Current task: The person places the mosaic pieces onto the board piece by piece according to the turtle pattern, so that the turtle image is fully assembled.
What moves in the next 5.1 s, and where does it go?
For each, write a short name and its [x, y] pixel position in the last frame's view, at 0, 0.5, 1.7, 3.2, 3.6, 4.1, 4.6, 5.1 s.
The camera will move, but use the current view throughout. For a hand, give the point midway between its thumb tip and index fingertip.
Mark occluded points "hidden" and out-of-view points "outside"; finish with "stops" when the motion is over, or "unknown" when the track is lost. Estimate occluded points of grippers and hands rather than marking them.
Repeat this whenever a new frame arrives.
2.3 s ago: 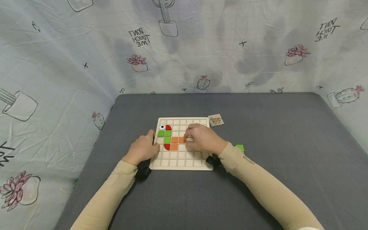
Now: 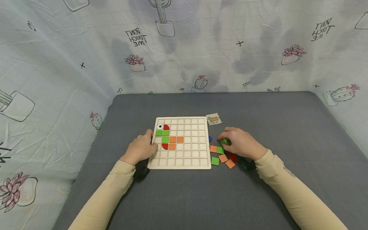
green square tile: [224, 142] [225, 142] [192, 142] [180, 146] stops
right hand: [220, 144] [220, 145] [188, 145] [175, 149] [178, 150] [190, 144] [211, 144] [228, 145]

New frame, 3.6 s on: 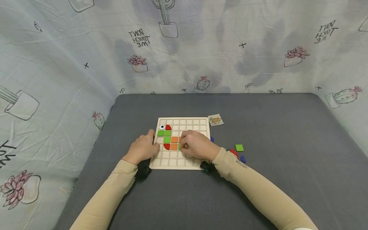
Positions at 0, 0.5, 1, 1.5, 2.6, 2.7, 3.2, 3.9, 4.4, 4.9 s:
green square tile: [240, 148] [240, 148] hidden hidden [240, 147] [240, 146] [226, 143] [195, 138] [190, 138] [189, 140]
right hand: [180, 150] [192, 144] [214, 144] [231, 145] [236, 151] [236, 151] [221, 147] [191, 142] [185, 142] [189, 143]

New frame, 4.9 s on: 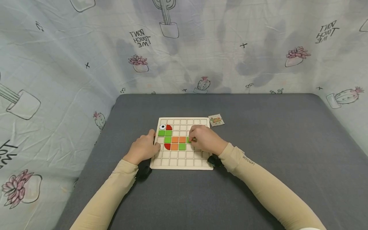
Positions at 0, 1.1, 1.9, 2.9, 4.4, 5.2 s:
orange square tile: [216, 149] [216, 149] [216, 149] [216, 149] [191, 145] [189, 146]
right hand: [189, 143] [206, 145] [212, 150] [212, 152] [187, 149] [190, 150]

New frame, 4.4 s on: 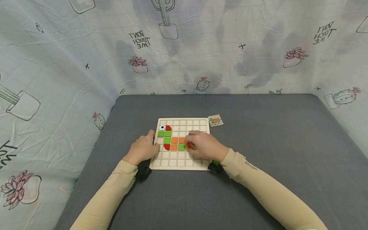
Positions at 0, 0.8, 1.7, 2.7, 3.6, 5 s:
right hand: [187, 149] [190, 151] [206, 146] [222, 145] [220, 148] [223, 163]

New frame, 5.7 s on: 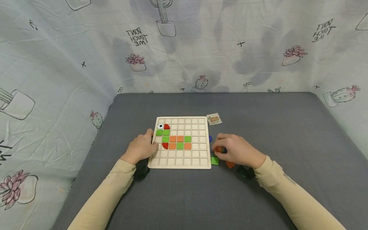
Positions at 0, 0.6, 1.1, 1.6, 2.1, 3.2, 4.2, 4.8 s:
orange square tile: [219, 150] [198, 136] [196, 136] [196, 138] stops
right hand: [213, 154] [194, 141] [190, 140] [194, 143] [196, 142] [215, 148] stops

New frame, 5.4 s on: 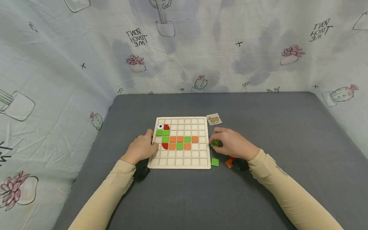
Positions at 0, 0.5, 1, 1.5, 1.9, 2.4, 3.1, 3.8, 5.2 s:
green square tile: [216, 143] [202, 141] [195, 144] stops
right hand: [210, 147] [197, 145] [191, 147] [192, 148] [191, 148] [192, 149] [199, 139] [213, 143] [225, 144]

